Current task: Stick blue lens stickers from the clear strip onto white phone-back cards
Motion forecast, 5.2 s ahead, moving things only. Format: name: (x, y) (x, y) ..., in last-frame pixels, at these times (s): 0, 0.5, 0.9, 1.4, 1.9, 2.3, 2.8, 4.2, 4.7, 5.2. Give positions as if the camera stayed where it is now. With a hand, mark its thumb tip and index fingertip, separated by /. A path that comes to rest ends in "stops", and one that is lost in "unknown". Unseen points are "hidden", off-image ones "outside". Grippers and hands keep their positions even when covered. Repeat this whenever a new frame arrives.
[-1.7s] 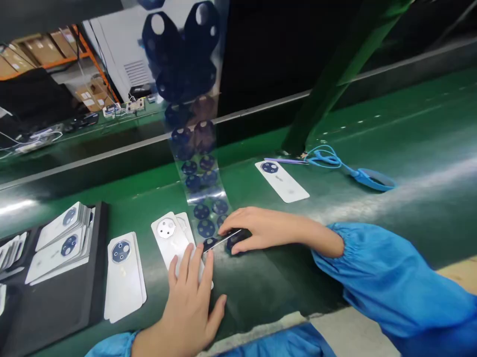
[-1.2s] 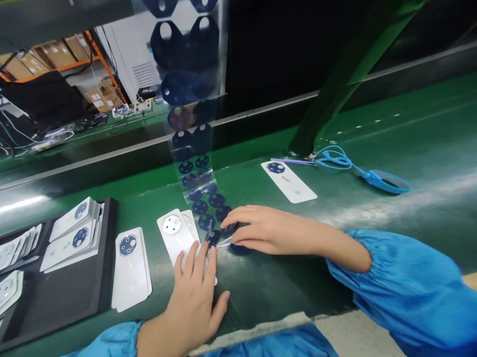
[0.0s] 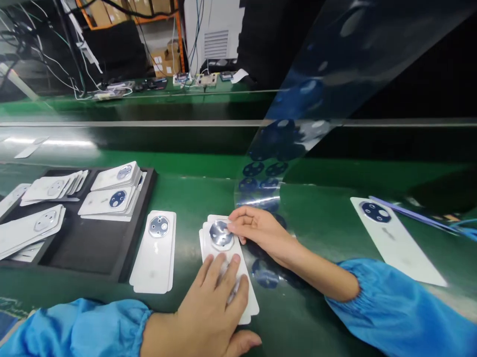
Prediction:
clear strip of blue lens stickers: (276, 144) (276, 144) (276, 144) (276, 144) (276, 144) (276, 144) (276, 144) (276, 144) (288, 159) (292, 166)
white phone-back card: (229, 265) (159, 252) stops
round blue lens sticker: (221, 234) (222, 239) (223, 240) (223, 240) (222, 240) (221, 239) (220, 236) (161, 228) stops
left hand: (256, 339)/(248, 279) (257, 340)/(250, 278) (258, 339)/(250, 279) (258, 336)/(250, 278) (256, 332)/(251, 278) (254, 332)/(251, 277) (251, 334)/(250, 280) outside/(270, 313) (254, 348)/(268, 307) (250, 340)/(267, 306)
right hand: (227, 227)/(231, 223) (226, 231)/(232, 232) (226, 232)/(232, 233) (225, 233)/(231, 234) (226, 232)/(231, 233) (225, 233)/(230, 239) (219, 223)/(227, 227) (284, 229)/(286, 210) (275, 282)/(262, 251) (280, 274)/(260, 267)

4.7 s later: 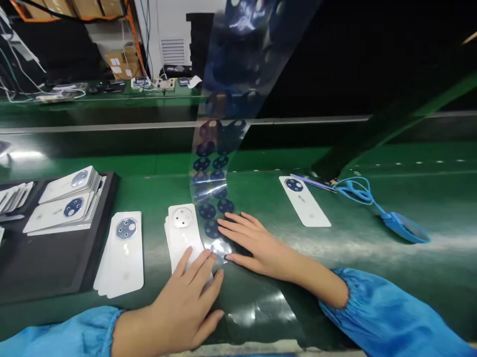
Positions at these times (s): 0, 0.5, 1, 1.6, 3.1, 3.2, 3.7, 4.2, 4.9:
clear strip of blue lens stickers: (215, 151) (217, 156) (217, 164) (216, 164) (196, 145) stops
round blue lens sticker: hidden (218, 251) (216, 251) (215, 253) (181, 217) (183, 220) (183, 223) stops
left hand: (215, 310)/(223, 274) (212, 305)/(222, 273) (217, 310)/(221, 274) (217, 310)/(219, 270) (209, 303)/(217, 269) (210, 296)/(205, 260) (210, 294)/(206, 256) stops
right hand: (228, 252)/(216, 230) (230, 245)/(216, 244) (223, 249)/(216, 247) (226, 255)/(221, 256) (182, 215)/(192, 210) (184, 218)/(193, 213) (186, 221)/(193, 219) stops

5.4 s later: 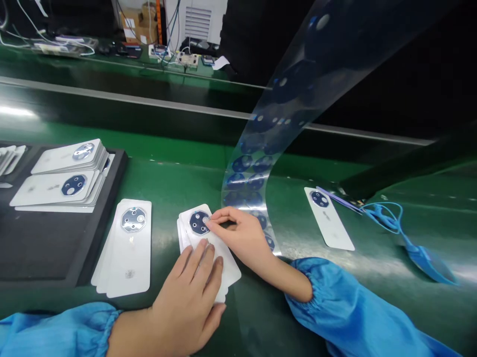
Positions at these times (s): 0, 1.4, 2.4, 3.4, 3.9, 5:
white phone-back card: (209, 248) (206, 243) (125, 246) stops
round blue lens sticker: (200, 222) (212, 209) (128, 215) stops
left hand: (223, 304)/(223, 263) (222, 316)/(224, 270) (228, 327)/(233, 288) (234, 338)/(242, 284) (233, 334)/(240, 288) (228, 316)/(229, 276)
right hand: (208, 223)/(210, 222) (206, 212)/(219, 195) (240, 248)/(234, 226) (267, 264)/(252, 264) (265, 271)/(246, 264) (203, 233)/(212, 234)

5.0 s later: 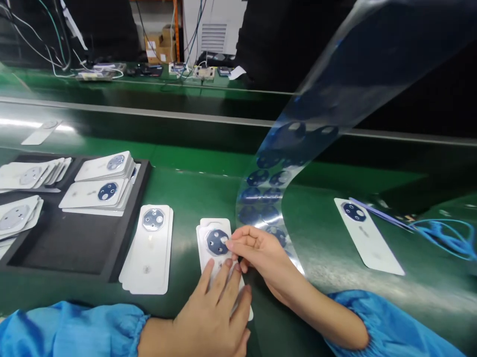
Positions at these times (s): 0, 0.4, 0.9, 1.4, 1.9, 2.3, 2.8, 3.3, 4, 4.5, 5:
right hand: (224, 241)/(232, 243) (220, 241)/(229, 240) (221, 244)/(230, 238) (220, 244)/(230, 240) (221, 242)/(229, 239) (222, 242)/(232, 241) (222, 241)/(233, 242) (222, 240)/(233, 241) (222, 244)/(226, 239) (212, 245)/(222, 231) (223, 284)/(215, 250)

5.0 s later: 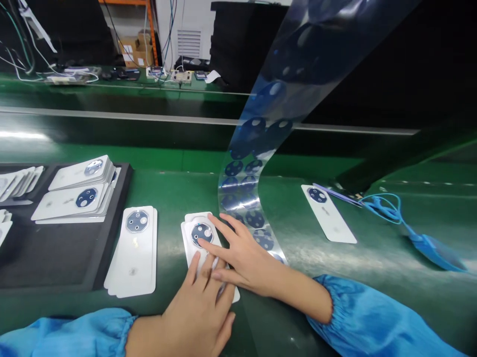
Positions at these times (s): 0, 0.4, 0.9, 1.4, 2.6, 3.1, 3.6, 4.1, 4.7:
clear strip of blue lens stickers: (253, 144) (253, 144) (253, 144) (253, 144) (253, 136) (259, 146) (271, 141) (260, 142) (244, 149)
white phone-back card: hidden hidden hidden hidden (200, 254) (200, 254) (200, 254) (200, 254) (215, 258)
round blue lens sticker: (202, 235) (134, 223) stops
round blue lens sticker: hidden hidden hidden hidden hidden hidden hidden (293, 228) (200, 232)
left hand: (235, 318)/(234, 280) (231, 314)/(237, 275) (236, 318)/(235, 278) (237, 320)/(234, 275) (231, 313)/(226, 266) (231, 317)/(246, 279) (231, 322)/(245, 278) (229, 324)/(247, 279) (232, 315)/(230, 265)
right hand: (209, 275)/(200, 244) (214, 257)/(211, 227) (205, 260)/(195, 245) (202, 237)/(193, 235) (203, 197)/(199, 188) (247, 253)/(245, 224) (284, 267)/(260, 264) (293, 232)/(287, 215) (206, 233)/(211, 223)

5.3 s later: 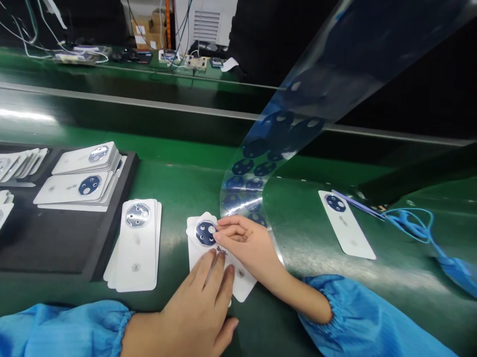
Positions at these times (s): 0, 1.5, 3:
clear strip of blue lens stickers: (267, 147) (267, 147) (296, 133)
round blue lens sticker: (206, 233) (208, 231) (138, 219)
left hand: (232, 320)/(233, 270) (239, 324)/(235, 272) (233, 351)/(259, 310)
right hand: (214, 235)/(217, 226) (209, 229)/(213, 210) (249, 229)/(239, 210)

